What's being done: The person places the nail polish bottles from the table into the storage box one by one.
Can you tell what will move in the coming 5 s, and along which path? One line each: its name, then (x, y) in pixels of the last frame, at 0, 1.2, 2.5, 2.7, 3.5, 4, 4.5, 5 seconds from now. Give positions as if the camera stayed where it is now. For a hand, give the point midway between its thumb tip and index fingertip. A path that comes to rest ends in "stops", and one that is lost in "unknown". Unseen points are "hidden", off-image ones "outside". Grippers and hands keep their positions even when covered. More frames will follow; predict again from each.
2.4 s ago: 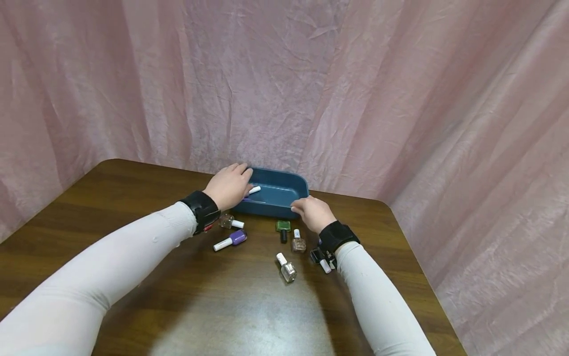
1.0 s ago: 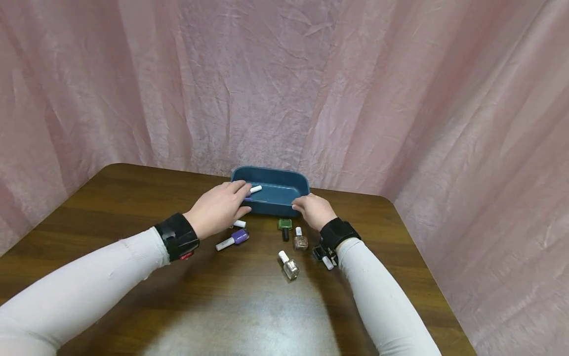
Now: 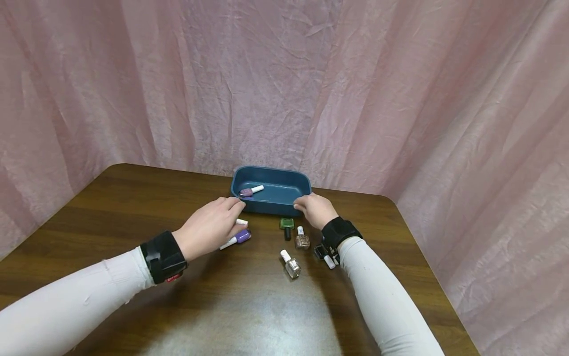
purple nail polish bottle with white cap: (236, 238) (236, 238) (241, 236) (241, 236) (242, 240) (243, 241) (243, 234) (245, 224)
left hand: (242, 216) (239, 237) (239, 237) (240, 236) (239, 239) (240, 242) (241, 236) (241, 227)

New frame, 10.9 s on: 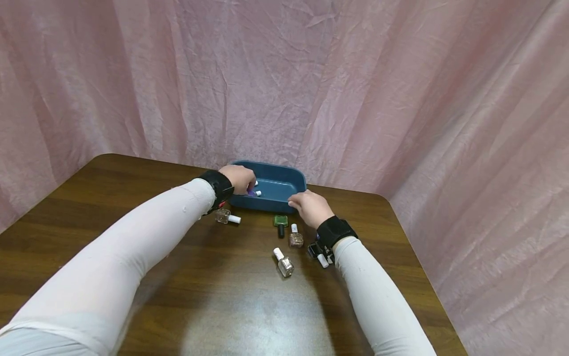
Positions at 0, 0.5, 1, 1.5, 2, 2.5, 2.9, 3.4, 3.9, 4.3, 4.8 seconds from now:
left hand: (246, 195) (247, 193) (249, 182) (249, 183) (247, 191) (247, 200) (244, 205) (237, 211) (231, 215) (228, 216) (226, 217)

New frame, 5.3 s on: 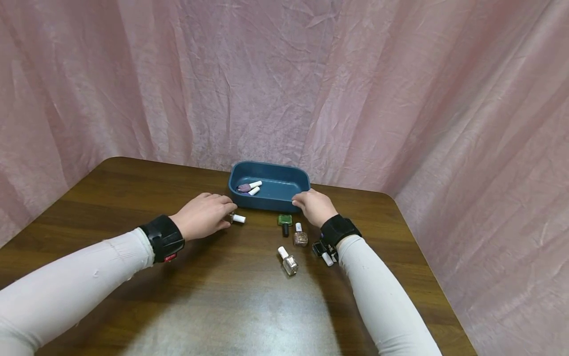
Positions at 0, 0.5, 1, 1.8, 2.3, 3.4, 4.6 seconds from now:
clear glitter nail polish bottle with white cap: (233, 218) (233, 218) (234, 218) (232, 217) (233, 220) (238, 209) (249, 186)
left hand: (230, 217) (230, 219) (231, 220) (228, 220) (229, 222) (233, 212) (245, 190)

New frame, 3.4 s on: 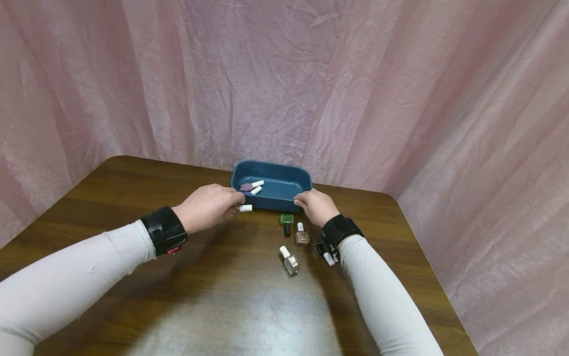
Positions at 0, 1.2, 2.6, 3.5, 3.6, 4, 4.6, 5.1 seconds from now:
clear glitter nail polish bottle with white cap: (240, 208) (251, 185) (257, 182) (255, 179) (254, 179) (254, 180) (253, 181) (252, 185)
left hand: (235, 211) (247, 189) (254, 181) (251, 180) stops

